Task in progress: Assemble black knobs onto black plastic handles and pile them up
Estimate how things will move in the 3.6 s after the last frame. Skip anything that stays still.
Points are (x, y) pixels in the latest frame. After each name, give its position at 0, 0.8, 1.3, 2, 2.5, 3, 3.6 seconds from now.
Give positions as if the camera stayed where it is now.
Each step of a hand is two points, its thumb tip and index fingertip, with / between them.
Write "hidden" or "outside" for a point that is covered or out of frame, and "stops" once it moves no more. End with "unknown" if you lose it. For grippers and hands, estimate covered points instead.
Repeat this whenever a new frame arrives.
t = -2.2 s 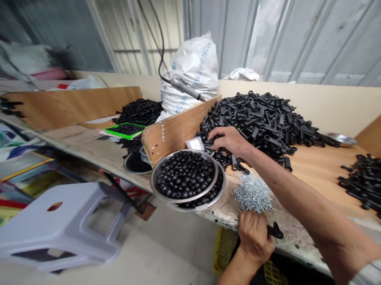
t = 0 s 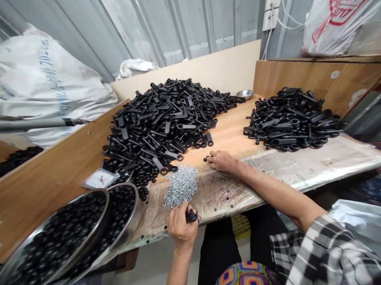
black plastic crank handle: (190, 215) (197, 164) (205, 171) (199, 169) (193, 175) (189, 172) (195, 170)
handful of black knobs: (208, 158) (217, 161) stops
small black knob: hidden hidden (220, 154) (201, 163) (201, 164) (203, 168) (199, 164)
left hand: (190, 207)/(188, 203) (207, 167)/(206, 169) (215, 175)/(212, 178) (206, 173)/(206, 171) (199, 168)/(201, 169) (201, 168)/(197, 167) (202, 171)/(202, 170)
right hand: (211, 164)/(211, 163) (234, 159)/(228, 155) (221, 158)/(219, 158) (204, 164)/(202, 164) (203, 168)/(200, 164) (204, 172)/(200, 173) (201, 164)/(198, 164)

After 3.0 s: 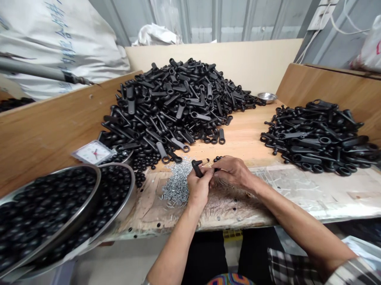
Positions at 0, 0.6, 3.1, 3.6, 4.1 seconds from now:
black plastic crank handle: (198, 169) (207, 169) hidden hidden hidden
right hand: (216, 174)/(212, 174) (218, 165)/(212, 164) (225, 157)/(222, 153) (175, 164)/(173, 161) (176, 160)/(174, 157)

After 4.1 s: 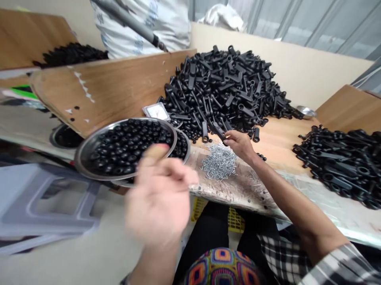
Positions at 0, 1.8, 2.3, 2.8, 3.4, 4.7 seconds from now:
black plastic crank handle: (220, 133) hidden hidden (246, 167) (248, 166) (257, 169)
small black knob: hidden hidden hidden (260, 170) (265, 171) (271, 168)

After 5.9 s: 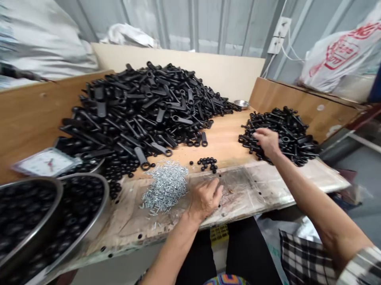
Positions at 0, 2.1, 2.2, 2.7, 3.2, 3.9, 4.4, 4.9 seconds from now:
black plastic crank handle: (141, 158) (204, 183) (203, 181) (198, 181) (198, 180) (197, 180) (195, 178) (200, 190)
small black knob: hidden hidden hidden (217, 166) (214, 170) (211, 168) (215, 165) (210, 178)
left hand: (219, 187)/(219, 182) (217, 191)/(214, 192) (212, 183)/(210, 184) (200, 172)/(207, 179) (198, 171)/(205, 179) (197, 169)/(203, 174) (197, 168)/(199, 175) (205, 173)/(206, 179)

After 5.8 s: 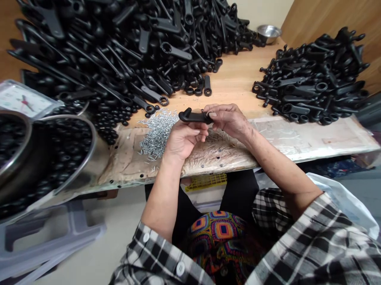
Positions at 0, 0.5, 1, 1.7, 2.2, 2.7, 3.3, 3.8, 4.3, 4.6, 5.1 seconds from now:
black plastic crank handle: (195, 117) (178, 130) (187, 127) (200, 195) (221, 194) (218, 191) (215, 187) (282, 150) (340, 99) hidden hidden
small black knob: (209, 116) (208, 116) (211, 118) (225, 163) (235, 195) (229, 190) (225, 185) (298, 138) hidden hidden hidden
left hand: (199, 122)/(204, 117) (185, 119)/(190, 124) (201, 124)/(205, 132) (215, 193)/(214, 180) (228, 195)/(226, 189) (222, 192)/(220, 179) (219, 187)/(213, 174) (231, 201)/(220, 175) (216, 185)/(213, 184) (215, 188)/(214, 192) (213, 185)/(212, 181)
right hand: (211, 116)/(209, 115) (210, 123)/(204, 117) (212, 128)/(208, 121) (223, 204)/(211, 196) (238, 199)/(232, 191) (230, 195)/(226, 187) (225, 190)/(221, 185) (301, 141)/(291, 139) (351, 86)/(351, 86) (325, 97)/(330, 89) (328, 123)/(333, 120)

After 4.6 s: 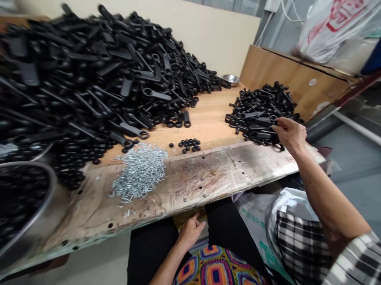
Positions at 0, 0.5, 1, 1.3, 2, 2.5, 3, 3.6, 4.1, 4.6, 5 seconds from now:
black plastic crank handle: (121, 140) (121, 140) (121, 140) (121, 140) (121, 140) (121, 140) (114, 138) (207, 186) (154, 230) (146, 238) (165, 231)
black handle with knob: (279, 141) (279, 146) (291, 133) (289, 119) hidden hidden hidden hidden hidden hidden hidden
small black knob: hidden hidden hidden hidden hidden hidden hidden hidden hidden (195, 147) (196, 197)
left hand: (202, 221)/(201, 227) (199, 218)/(198, 213) (199, 220)/(197, 215) (199, 220)/(196, 216) (199, 225)/(198, 217) (198, 224)/(199, 219) unknown
right hand: (273, 125)/(274, 119) (281, 142)/(284, 140) (290, 138)/(291, 131) (285, 129)/(285, 125) (236, 138)/(235, 134) (122, 150)/(123, 149) (112, 146)/(115, 139) (209, 212)/(206, 193) (203, 175)/(199, 174) (196, 150)/(198, 150) (198, 202)/(193, 193)

